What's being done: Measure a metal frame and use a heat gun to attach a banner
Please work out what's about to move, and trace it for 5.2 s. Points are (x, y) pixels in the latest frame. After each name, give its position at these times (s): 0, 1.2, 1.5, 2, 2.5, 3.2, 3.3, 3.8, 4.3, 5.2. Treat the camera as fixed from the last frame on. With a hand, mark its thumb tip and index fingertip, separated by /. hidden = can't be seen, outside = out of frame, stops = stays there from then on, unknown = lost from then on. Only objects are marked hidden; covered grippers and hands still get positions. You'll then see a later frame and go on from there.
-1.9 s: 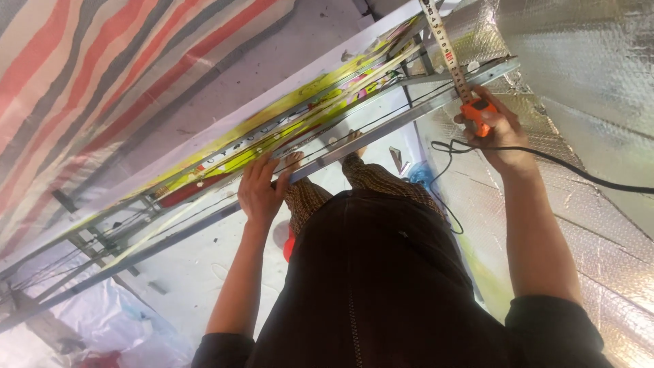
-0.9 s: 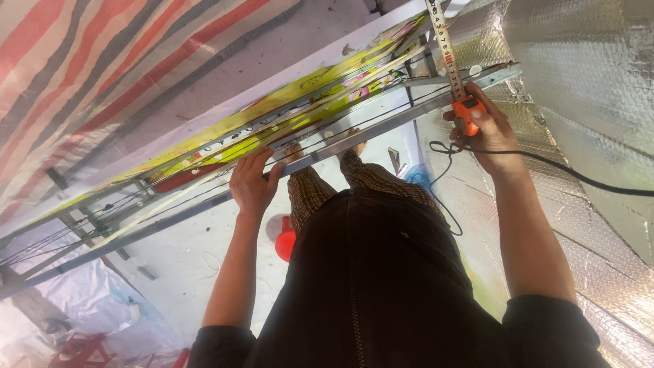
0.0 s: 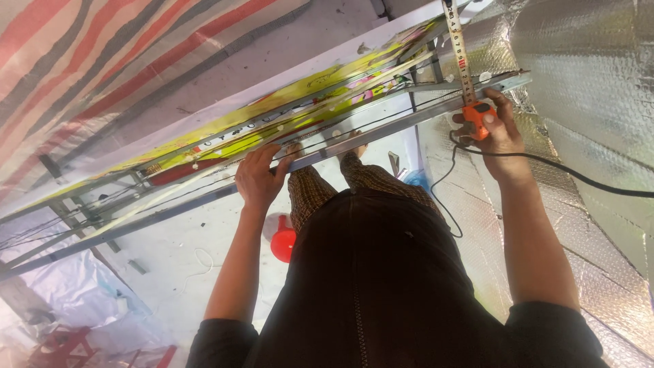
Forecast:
orange tape measure: (478, 119) (472, 122) (395, 167) (300, 207) (186, 270) (96, 289) (88, 284) (122, 248) (131, 242) (143, 240)
left hand: (291, 157)/(280, 149) (293, 158)/(283, 147) (266, 168)/(260, 155) (217, 230)/(218, 225) (141, 277)/(134, 272) (51, 261)/(41, 256) (35, 251)/(29, 245) (77, 174)/(74, 167) (84, 167)/(83, 160) (90, 177)/(86, 169)
right hand: (488, 111)/(489, 90) (472, 122)/(464, 104) (396, 185)/(380, 156) (306, 223)/(291, 203) (192, 292)/(177, 264) (104, 307)/(98, 274) (98, 300)/(89, 269) (104, 267)/(129, 237) (108, 261)/(137, 232) (133, 253)/(152, 230)

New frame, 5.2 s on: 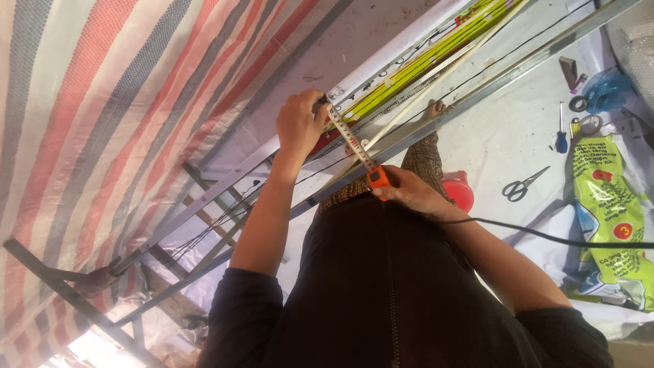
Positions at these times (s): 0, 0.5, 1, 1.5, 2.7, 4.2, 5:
orange tape measure: (379, 180) (378, 181) (381, 179) (382, 177) (360, 199) (225, 303) (208, 287)
left hand: (328, 107)/(322, 98) (333, 112)/(323, 94) (333, 99)/(329, 94) (330, 96)/(331, 85) (307, 116)/(305, 101) (153, 248)/(148, 240) (153, 221)/(151, 214)
right hand: (371, 194)/(374, 173) (369, 201)/(378, 173) (372, 199)/(379, 171) (375, 196)/(378, 169) (355, 220)/(350, 183) (216, 320)/(224, 282) (190, 308)/(210, 269)

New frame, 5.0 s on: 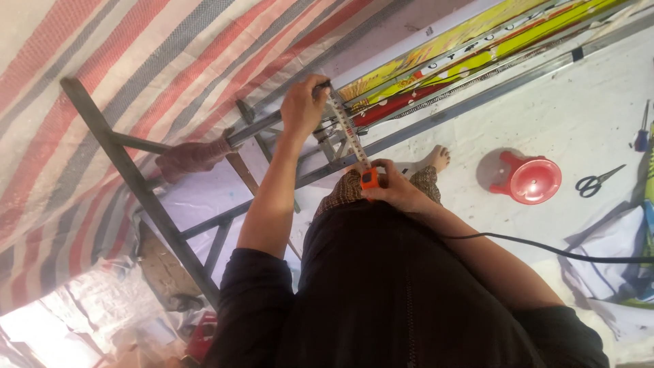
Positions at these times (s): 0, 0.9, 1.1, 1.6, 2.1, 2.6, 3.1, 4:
left hand: (327, 92)/(327, 84) (329, 101)/(325, 91) (323, 95)/(325, 90) (315, 104)/(316, 98) (328, 98)/(330, 90) (321, 102)/(330, 93) (315, 104)/(326, 91) (314, 100)/(324, 90)
right hand: (358, 196)/(368, 166) (363, 183)/(364, 151) (362, 185)/(364, 151) (352, 196)/(352, 158) (361, 194)/(363, 156) (361, 194)/(363, 157) (369, 187)/(369, 158) (370, 181)/(369, 153)

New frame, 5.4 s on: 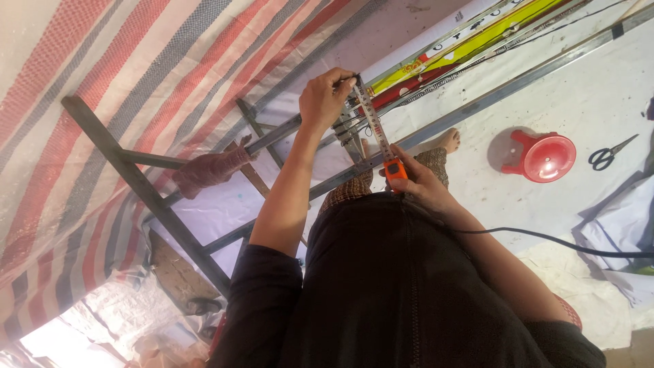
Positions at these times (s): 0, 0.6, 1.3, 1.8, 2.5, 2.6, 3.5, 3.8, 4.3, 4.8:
orange tape measure: (395, 172) (396, 169) (428, 153) (431, 151) (427, 151) (428, 150) (423, 146) (433, 141) (473, 121) (478, 130)
left hand: (352, 82)/(352, 79) (342, 84)/(347, 75) (373, 60)/(376, 62) (379, 64)/(376, 62) (353, 60)/(352, 48) (345, 83)/(347, 73) (377, 152)/(380, 143) stops
right hand: (392, 181)/(390, 147) (392, 181)/(392, 145) (432, 157)/(419, 129) (434, 158)/(424, 131) (430, 156)/(424, 130) (426, 154)/(426, 127) (411, 159)/(422, 121) (424, 148)/(425, 120) (462, 119)/(460, 97) (475, 135)/(470, 104)

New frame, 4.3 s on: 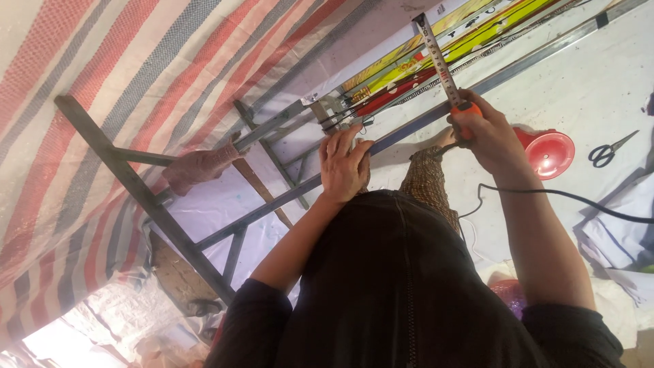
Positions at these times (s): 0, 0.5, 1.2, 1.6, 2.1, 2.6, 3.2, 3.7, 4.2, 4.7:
orange tape measure: (467, 117) (472, 126) (476, 119) (515, 88) (506, 111) (493, 106) (507, 100) (582, 55) (575, 68) (584, 61)
left hand: (368, 151)/(372, 142) (369, 152)/(373, 143) (368, 155)/(372, 146) (366, 154)/(367, 145) (354, 147)/(348, 141) (339, 148)/(340, 141) (337, 150)/(341, 143) (335, 156)/(337, 147) stops
right hand: (455, 114)/(453, 92) (468, 130)/(463, 99) (469, 125)/(463, 98) (519, 85)/(504, 71) (498, 116)/(503, 78) (488, 105)/(486, 69) (499, 94)/(492, 73) (586, 48)/(566, 34) (574, 67)/(564, 29) (584, 62)/(568, 27)

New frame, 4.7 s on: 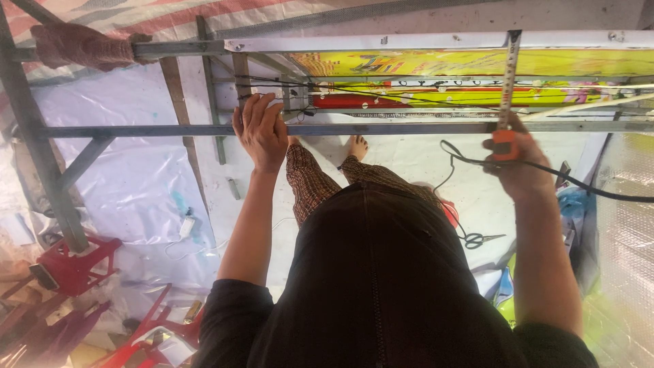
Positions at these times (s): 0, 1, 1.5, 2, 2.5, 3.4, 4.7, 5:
orange tape measure: (505, 145) (550, 144) (546, 148) (562, 147) (380, 172) (284, 190) (147, 168) (145, 194)
left hand: (274, 116)/(281, 107) (274, 118)/(279, 109) (275, 118)/(281, 110) (276, 116)/(283, 109) (300, 145)/(284, 125) (295, 185)/(295, 165) (179, 191)/(184, 183) (129, 185)/(133, 185)
right hand: (505, 146)/(506, 113) (555, 144)/(558, 112) (547, 144)/(549, 111) (563, 139)/(560, 105) (373, 195)/(362, 152) (284, 220)/(282, 158) (149, 186)/(147, 176) (126, 130)/(132, 128)

